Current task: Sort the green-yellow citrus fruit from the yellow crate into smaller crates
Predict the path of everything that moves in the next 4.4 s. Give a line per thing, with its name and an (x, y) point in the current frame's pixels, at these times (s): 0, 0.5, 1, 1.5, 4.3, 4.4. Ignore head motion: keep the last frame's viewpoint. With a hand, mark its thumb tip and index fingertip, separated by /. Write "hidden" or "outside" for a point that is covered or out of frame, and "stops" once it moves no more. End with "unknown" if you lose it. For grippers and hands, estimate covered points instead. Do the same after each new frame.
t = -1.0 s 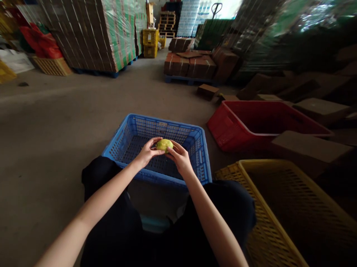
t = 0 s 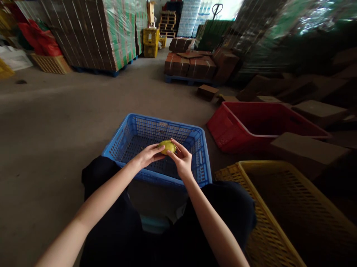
green-yellow citrus fruit: (167, 148) (168, 147) (168, 150) (159, 150) (179, 154) (177, 153)
left hand: (166, 147)/(167, 146) (168, 155)/(166, 140) (165, 146)/(167, 150) (158, 142)/(161, 145) (181, 161)/(178, 147) (181, 161)/(177, 147)
right hand: (168, 151)/(171, 141) (172, 147)/(169, 142) (164, 154)/(169, 145) (166, 149)/(166, 153) unknown

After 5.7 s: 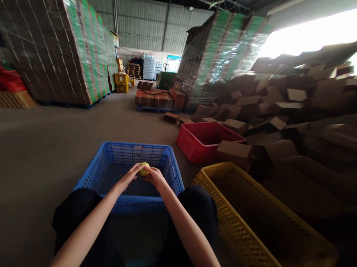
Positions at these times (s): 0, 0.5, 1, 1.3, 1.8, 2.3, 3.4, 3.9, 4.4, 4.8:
green-yellow citrus fruit: (144, 169) (141, 174) (135, 171) (137, 170) (136, 170) (135, 174) (153, 162) (153, 162) (151, 161) (152, 159)
left hand: (143, 164)/(146, 164) (136, 170)/(142, 172) (127, 165)/(143, 170) (128, 162)/(143, 168) (126, 163)/(142, 170) (129, 165)/(138, 171) (146, 158)/(153, 168) (153, 161)/(154, 162) (150, 163)/(149, 158) (147, 157)/(149, 153)
right hand: (143, 165)/(143, 169) (140, 177)/(141, 173) (142, 177)/(143, 174) (146, 173)/(145, 174) (145, 173)/(144, 174) (143, 175)/(143, 178) (155, 160)/(151, 158) (153, 164)/(158, 160) (153, 164)/(155, 157) (154, 163)/(157, 154)

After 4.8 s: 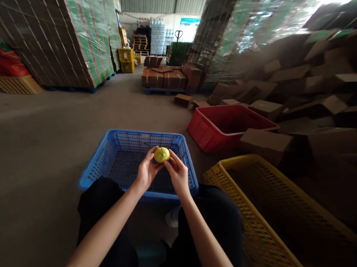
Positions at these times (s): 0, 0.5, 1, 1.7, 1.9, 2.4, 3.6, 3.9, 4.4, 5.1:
green-yellow citrus fruit: (162, 155) (150, 159) (157, 160) (162, 162) (160, 159) (168, 155) (172, 160) (172, 160) (169, 155) (164, 159)
left hand: (155, 153)/(158, 147) (137, 148)/(142, 148) (140, 148)/(148, 144) (155, 151)/(160, 165) (154, 149)/(162, 158) (166, 165)/(161, 149) (162, 158)/(161, 158) (165, 162)/(164, 157) (165, 160)/(162, 149) (165, 160)/(162, 150)
right hand: (164, 160)/(167, 149) (158, 168)/(155, 156) (160, 164)/(159, 156) (157, 170)/(167, 158) (159, 167)/(165, 153) (169, 163)/(174, 151) (182, 156)/(170, 158) (182, 155)/(167, 161) (169, 163)/(175, 155) (162, 168)/(169, 157)

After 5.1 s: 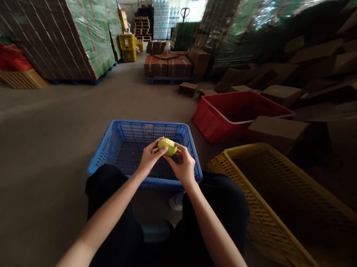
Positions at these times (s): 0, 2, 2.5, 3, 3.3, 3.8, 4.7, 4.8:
green-yellow citrus fruit: (167, 147) (145, 136) (158, 141) (161, 134) (158, 137) (162, 132) (158, 130) (158, 129)
left hand: (168, 147)/(165, 138) (140, 129)/(141, 127) (155, 128)/(161, 133) (166, 139)/(164, 134) (162, 138)/(158, 140) (167, 140)/(162, 127) (156, 125)/(157, 125) (156, 125)/(156, 125)
right hand: (166, 155)/(172, 145) (162, 165)/(156, 150) (151, 141)/(152, 143) (154, 138)/(158, 135) (151, 145)/(157, 136) (173, 121)/(157, 138) (158, 139)/(160, 123) (160, 137)/(161, 122)

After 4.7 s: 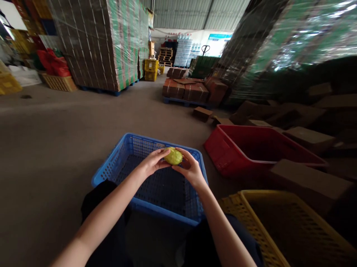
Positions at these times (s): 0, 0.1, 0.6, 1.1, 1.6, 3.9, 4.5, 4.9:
green-yellow citrus fruit: (173, 156) (173, 154) (174, 157) (173, 157) (159, 158) (169, 169) (172, 173) (174, 172)
left hand: (172, 150)/(172, 150) (172, 151)/(171, 149) (171, 156)/(173, 146) (165, 149)/(166, 154) (157, 148)/(160, 149) (165, 160)/(170, 160) (170, 159)/(175, 159) (170, 159)/(172, 163)
right hand: (172, 166)/(176, 149) (175, 165)/(177, 148) (180, 152)/(169, 159) (168, 165)/(177, 152) (171, 157)/(169, 160) (164, 166)/(165, 161) (169, 160)/(166, 163) (173, 162)/(171, 164)

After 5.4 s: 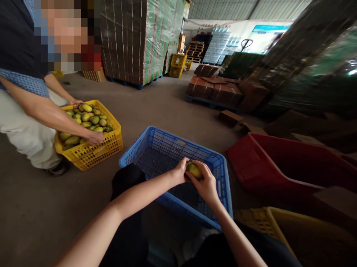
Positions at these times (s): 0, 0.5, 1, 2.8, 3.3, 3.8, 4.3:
green-yellow citrus fruit: (194, 171) (185, 178) (168, 183) (153, 178) (159, 171) stops
yellow crate full of citrus: (88, 133) (88, 133) (88, 133) hidden (150, 153) stops
empty yellow perforated crate: (301, 240) (301, 240) (301, 240) (301, 240) (301, 240) outside hidden
left hand: (188, 160)/(197, 164) (185, 167)/(189, 174) (172, 172)/(175, 180) (157, 162)/(162, 175) (160, 159)/(167, 167) (161, 157)/(168, 163) (159, 160)/(165, 165)
right hand: (187, 171)/(190, 162) (184, 185)/(188, 171) (175, 196)/(173, 180) unknown

